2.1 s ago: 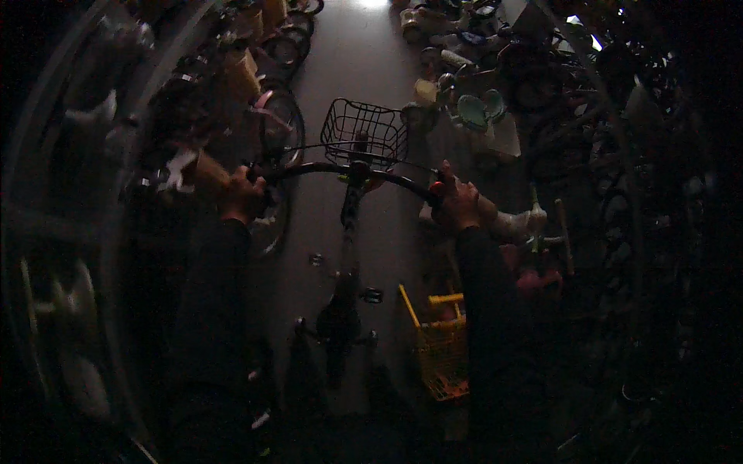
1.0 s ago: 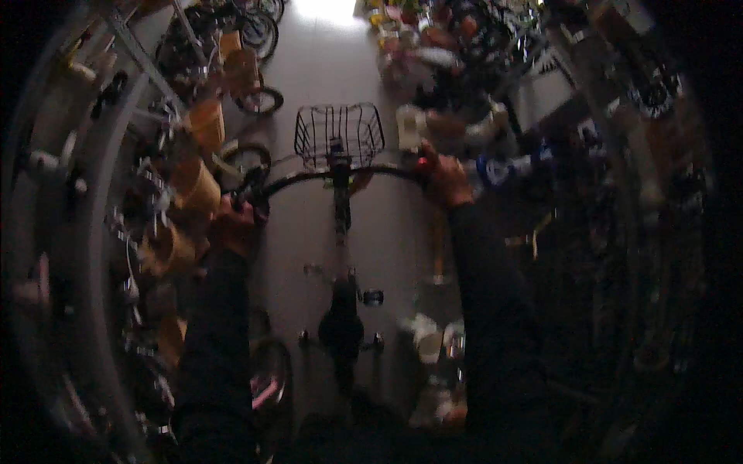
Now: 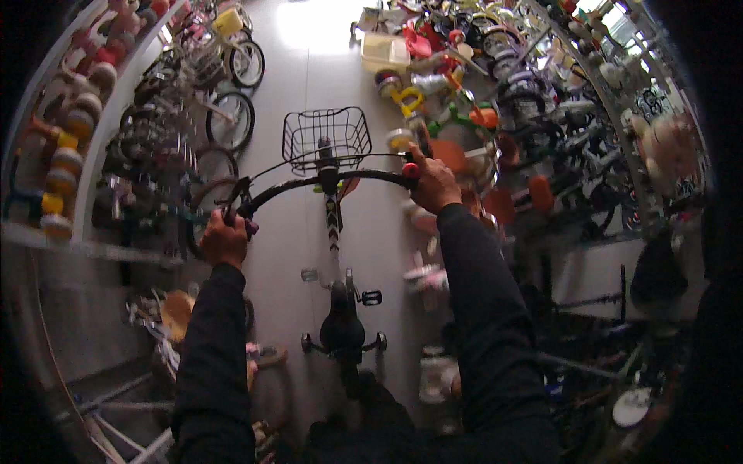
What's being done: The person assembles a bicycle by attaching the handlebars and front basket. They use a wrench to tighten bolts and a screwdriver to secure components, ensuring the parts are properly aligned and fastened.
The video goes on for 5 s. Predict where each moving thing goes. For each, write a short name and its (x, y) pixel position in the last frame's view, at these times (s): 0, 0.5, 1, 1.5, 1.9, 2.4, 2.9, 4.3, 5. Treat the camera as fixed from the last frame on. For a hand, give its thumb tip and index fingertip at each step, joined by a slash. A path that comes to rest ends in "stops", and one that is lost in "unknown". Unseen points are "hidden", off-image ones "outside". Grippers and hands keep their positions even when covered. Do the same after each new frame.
white and green children's bicycle with black basket: (334, 232) (313, 22) outside outside outside outside outside outside outside
purple cloth: (248, 227) (263, 19) outside outside outside outside outside outside outside
left hand: (239, 214)/(226, 212) (253, 23)/(244, 25) outside outside outside outside outside outside outside
right hand: (416, 180)/(415, 144) (369, 17)/outside outside outside outside outside outside outside outside

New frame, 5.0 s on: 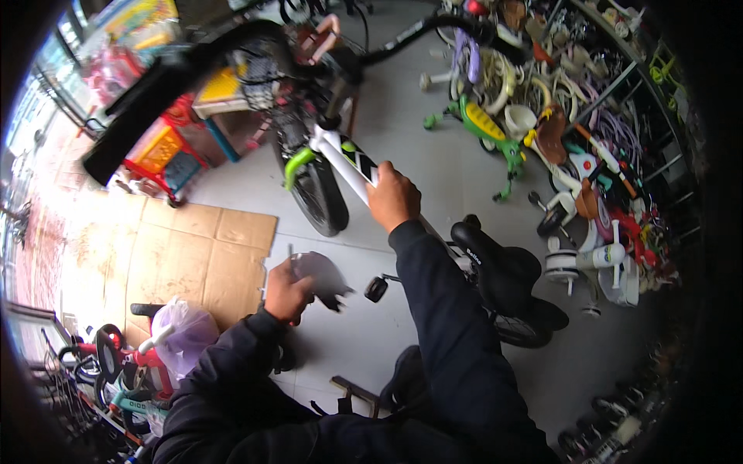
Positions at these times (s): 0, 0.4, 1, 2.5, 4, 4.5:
white and green children's bicycle with black basket: (377, 186) (395, 249) (475, 314) (481, 271) (494, 310) (495, 302)
purple cloth: (323, 278) (293, 315) (411, 388) (608, 352) stops
red-handled screwdriver: (291, 278) (284, 292) (361, 386) hidden hidden hidden
left hand: (312, 277)/(317, 272) (300, 275)/(301, 274) (408, 338)/(418, 333) (413, 251)/(390, 243) (436, 295)/(413, 290) (432, 287)/(411, 283)
right hand: (370, 183)/(383, 177) (411, 260)/(415, 243) (428, 339)/(431, 318) (488, 240)/(494, 222) (497, 280)/(503, 263) (503, 264)/(507, 245)

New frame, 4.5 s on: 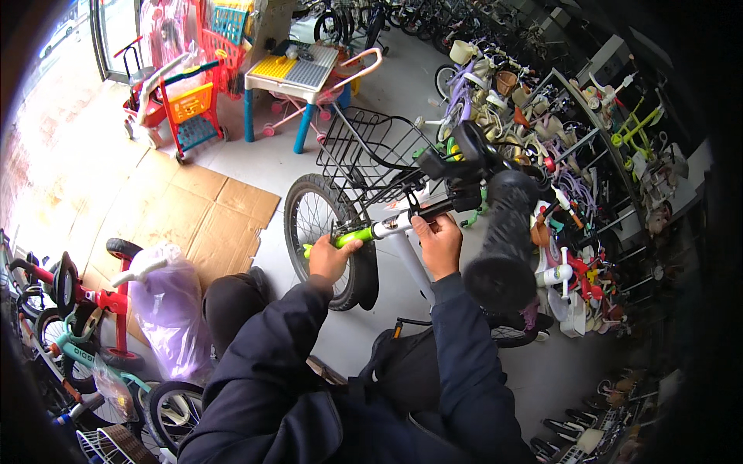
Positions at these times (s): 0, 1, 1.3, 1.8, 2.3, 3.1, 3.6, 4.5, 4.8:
white and green children's bicycle with black basket: (409, 249) (441, 242) (488, 234) (516, 278) (516, 278) hidden hidden hidden hidden
purple cloth: (529, 313) (503, 278) (511, 269) (527, 288) hidden hidden hidden hidden hidden
red-handled screwdriver: hidden (387, 299) (395, 313) (495, 361) outside hidden hidden hidden hidden
left hand: (359, 243)/(343, 243) (410, 284)/(406, 293) (411, 306)/(410, 320) (503, 361)/(496, 373) outside unknown
right hand: (416, 218)/(422, 209) (501, 277)/(512, 270) (493, 278)/(508, 267) (493, 401)/(464, 407) unknown

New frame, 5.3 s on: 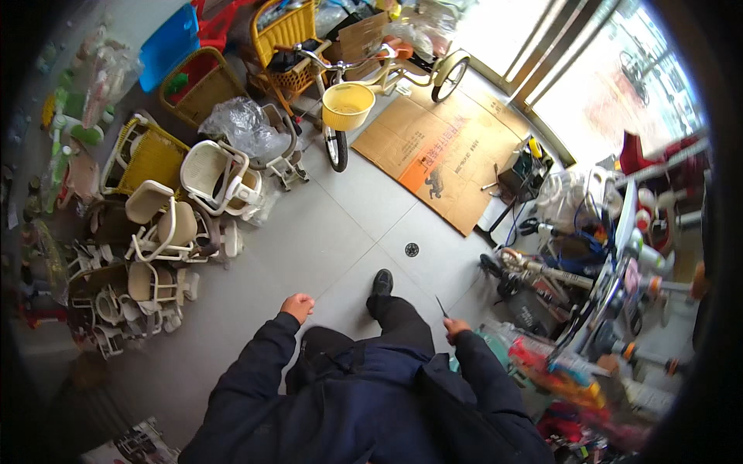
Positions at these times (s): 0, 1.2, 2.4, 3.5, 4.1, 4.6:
red-handled screwdriver: (446, 316) (312, 189) (334, 149) (455, 121) (463, 130) (475, 122)
large adjustable wrench: hidden hidden (533, 191) (533, 191) (521, 199) (555, 180)
left hand: (310, 300)/(310, 301) (312, 184)/(316, 191) (348, 145)/(348, 156) (455, 120)/(452, 119) (463, 130)/(462, 130) (473, 118)/(469, 117)
right hand: (440, 320)/(446, 332) (322, 154)/(324, 153) (380, 152)/(380, 164) (526, 194)/(529, 199) (526, 200)/(525, 202) (557, 175)/(552, 179)

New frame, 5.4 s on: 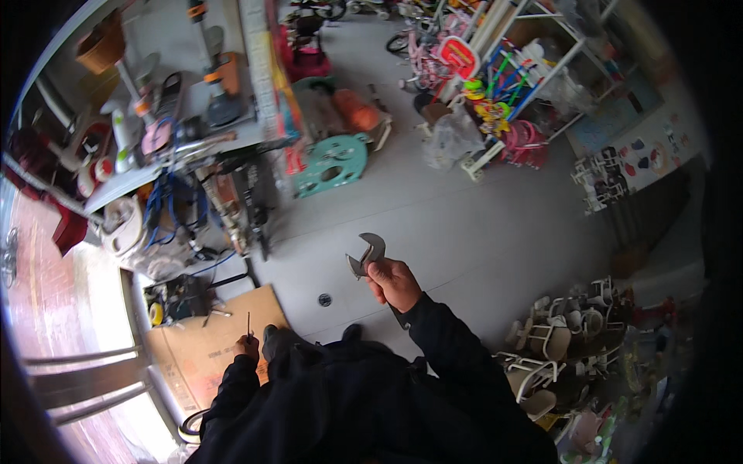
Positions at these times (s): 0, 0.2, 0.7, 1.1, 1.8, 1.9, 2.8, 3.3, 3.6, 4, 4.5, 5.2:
red-handled screwdriver: (248, 333) (290, 304) (363, 185) (385, 126) (352, 95) (346, 78) (316, 45) (296, 9) (293, 3) outside outside (267, 3)
large adjustable wrench: (377, 273) (440, 245) (491, 269) (472, 172) (423, 45) (427, 52) (368, 5) outside outside outside outside (285, 7)
left hand: (253, 338)/(251, 340) (293, 312)/(288, 315) (365, 193)/(357, 197) (389, 131)/(381, 132) (359, 96)/(351, 101) (353, 78)/(347, 83) (321, 44)/(317, 50) (301, 8)/(300, 11) (297, 2)/(297, 4) outside outside (268, 2)/(267, 6)
right hand: (372, 261)/(371, 279) (439, 226)/(434, 246) (484, 249)/(486, 257) (478, 188)/(479, 196) (426, 45)/(430, 50) (424, 50)/(429, 53) (365, 4)/(370, 6) outside outside outside outside (284, 1)/(285, 3)

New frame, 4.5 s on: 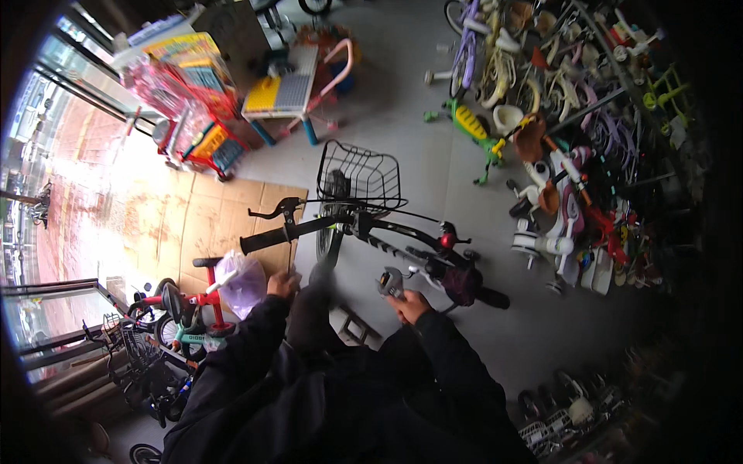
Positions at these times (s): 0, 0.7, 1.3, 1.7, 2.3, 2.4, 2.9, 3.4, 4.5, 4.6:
white and green children's bicycle with black basket: (389, 249) (381, 245) (403, 270) (396, 290) (390, 291) (389, 291) (389, 291) (389, 297) (370, 320) (369, 319)
red-handled screwdriver: (289, 273) (302, 261) (311, 254) (335, 278) (336, 281) (337, 282) (337, 281) (315, 275) (304, 290) (303, 291)
large adjustable wrench: (398, 296) (357, 280) (369, 300) (363, 311) (357, 309) (356, 308) (356, 309) (355, 310) (375, 308) (372, 310)
left hand: (297, 275)/(297, 277) (320, 221)/(318, 221) (324, 254)/(321, 253) (348, 265)/(351, 256) (347, 266)/(352, 254) (346, 266)/(352, 254) (345, 265)/(351, 253) (331, 270)/(334, 261) (321, 290)/(336, 272) (322, 292)/(338, 274)
right hand: (389, 297)/(398, 306) (354, 280)/(353, 286) (368, 278)/(363, 281) (365, 284)/(358, 289) (362, 280)/(354, 286) (363, 280)/(354, 286) (364, 279)/(353, 285) (360, 278)/(351, 284) (372, 285)/(363, 291) (370, 287)/(360, 293)

